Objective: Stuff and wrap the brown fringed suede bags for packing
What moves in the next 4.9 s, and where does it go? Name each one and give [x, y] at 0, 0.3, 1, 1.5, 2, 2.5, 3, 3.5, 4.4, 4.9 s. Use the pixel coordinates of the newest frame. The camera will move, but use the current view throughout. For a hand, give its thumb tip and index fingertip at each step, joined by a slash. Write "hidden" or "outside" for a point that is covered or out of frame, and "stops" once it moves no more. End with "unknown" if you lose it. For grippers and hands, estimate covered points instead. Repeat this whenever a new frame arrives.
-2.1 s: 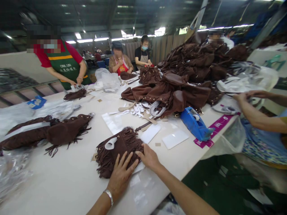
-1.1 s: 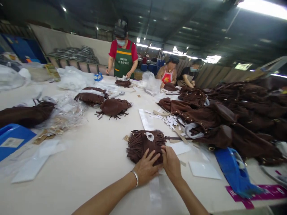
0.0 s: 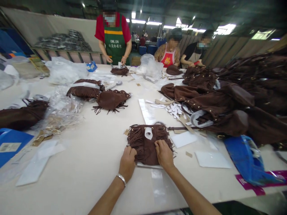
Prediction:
brown fringed suede bag: [148, 144] [149, 143] [151, 144] [153, 143] [157, 142] [156, 143] [153, 143] stops
translucent white wrapping strip: [159, 185] [159, 185] [159, 185] [155, 182] [154, 184] [153, 184] [157, 181] [152, 180] [154, 181] [154, 183]
left hand: [130, 158]/[137, 155] [129, 159]/[137, 151] [136, 164]/[142, 149] [153, 163]/[157, 155] [157, 161]/[160, 154] [155, 162]/[161, 156] [154, 167]/[160, 158] [153, 166]/[159, 158] [153, 164]/[158, 155] [152, 165]/[157, 156]
right hand: [158, 144]/[156, 145] [158, 144]/[156, 145] [159, 145]/[156, 146] [168, 172]/[168, 174] [162, 166]/[160, 170] [162, 164]/[161, 166] [167, 167]/[168, 171] [162, 199]/[159, 190] [166, 205]/[160, 199] unknown

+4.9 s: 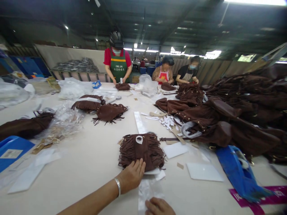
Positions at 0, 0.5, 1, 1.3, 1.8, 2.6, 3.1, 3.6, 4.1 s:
left hand: [140, 174]/[146, 164] [141, 178]/[146, 167] [140, 166]/[141, 167] [139, 164]/[142, 152] [141, 166]/[143, 158] [140, 166]/[141, 161] stops

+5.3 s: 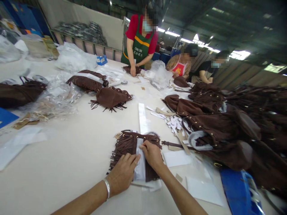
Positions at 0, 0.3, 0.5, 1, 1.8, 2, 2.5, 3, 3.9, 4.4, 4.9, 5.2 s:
left hand: [131, 171]/[141, 156] [131, 171]/[141, 157] [130, 172]/[140, 158] [130, 170]/[141, 158] [129, 172]/[141, 159] [130, 172]/[141, 159] [129, 174]/[136, 161] [130, 160]/[139, 148] [138, 150]/[141, 148] [139, 148]/[140, 151] stops
right hand: [142, 145]/[143, 148] [149, 149]/[147, 147] [148, 165]/[146, 149] [155, 161]/[152, 154] [148, 155]/[150, 147] [143, 153]/[145, 148] [140, 152]/[144, 148] [142, 153]/[145, 150] [145, 150]/[145, 151] [153, 160]/[150, 160] [145, 211]/[138, 211] [147, 154]/[147, 149]

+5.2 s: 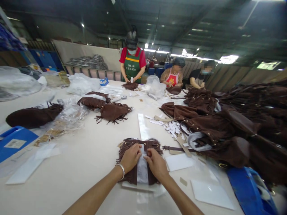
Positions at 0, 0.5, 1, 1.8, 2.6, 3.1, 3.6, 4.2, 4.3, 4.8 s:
brown fringed suede bag: [141, 161] [141, 161] [141, 161] [141, 161] [140, 156] [140, 154] [139, 155] stops
translucent white wrapping strip: [143, 169] [142, 169] [142, 169] [144, 170] [144, 162] [144, 157] stops
left hand: [139, 154]/[141, 155] [140, 152]/[141, 154] [139, 150]/[141, 152] [144, 163]/[145, 155] unknown
right hand: [147, 158]/[147, 153] [145, 155]/[147, 158] [144, 154]/[146, 156] [145, 153]/[145, 154] [150, 133]/[150, 128] [151, 131]/[151, 132] [147, 132]/[147, 132] [142, 128]/[143, 130] [141, 128]/[143, 130] [140, 127]/[141, 129]

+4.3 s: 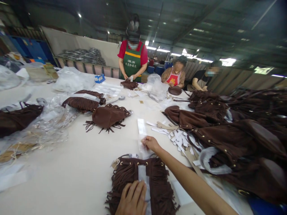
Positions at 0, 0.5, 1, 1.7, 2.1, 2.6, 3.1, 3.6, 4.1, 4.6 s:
brown fringed suede bag: [141, 186] [141, 191] [141, 198] [139, 199] [138, 198] [139, 199] [139, 198] stops
translucent white wrapping strip: [146, 189] [146, 194] [146, 212] [145, 205] [144, 204] [144, 204] [144, 201] stops
left hand: [145, 199]/[147, 187] [147, 201]/[148, 188] [146, 206]/[148, 190] [145, 205]/[146, 189] [143, 204]/[144, 187] [143, 204]/[143, 188] [140, 202]/[142, 192] [138, 196]/[142, 190] [136, 188]/[139, 184] [136, 189]/[138, 183]
right hand: [142, 140]/[144, 143] [141, 141]/[142, 143] [147, 165]/[145, 168] [145, 181]/[143, 182] [143, 186]/[142, 185] [143, 188]/[144, 187] [143, 191]/[142, 190] [145, 190]/[143, 190] [144, 193]/[143, 192] [142, 195]/[142, 193]

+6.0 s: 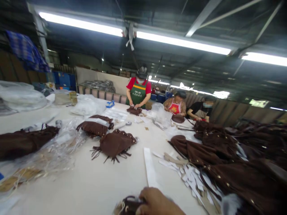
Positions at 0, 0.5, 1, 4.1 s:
brown fringed suede bag: [132, 207] [130, 196] outside hidden
right hand: [141, 205]/[140, 199] [141, 208]/[137, 199] [138, 206]/[131, 197] unknown

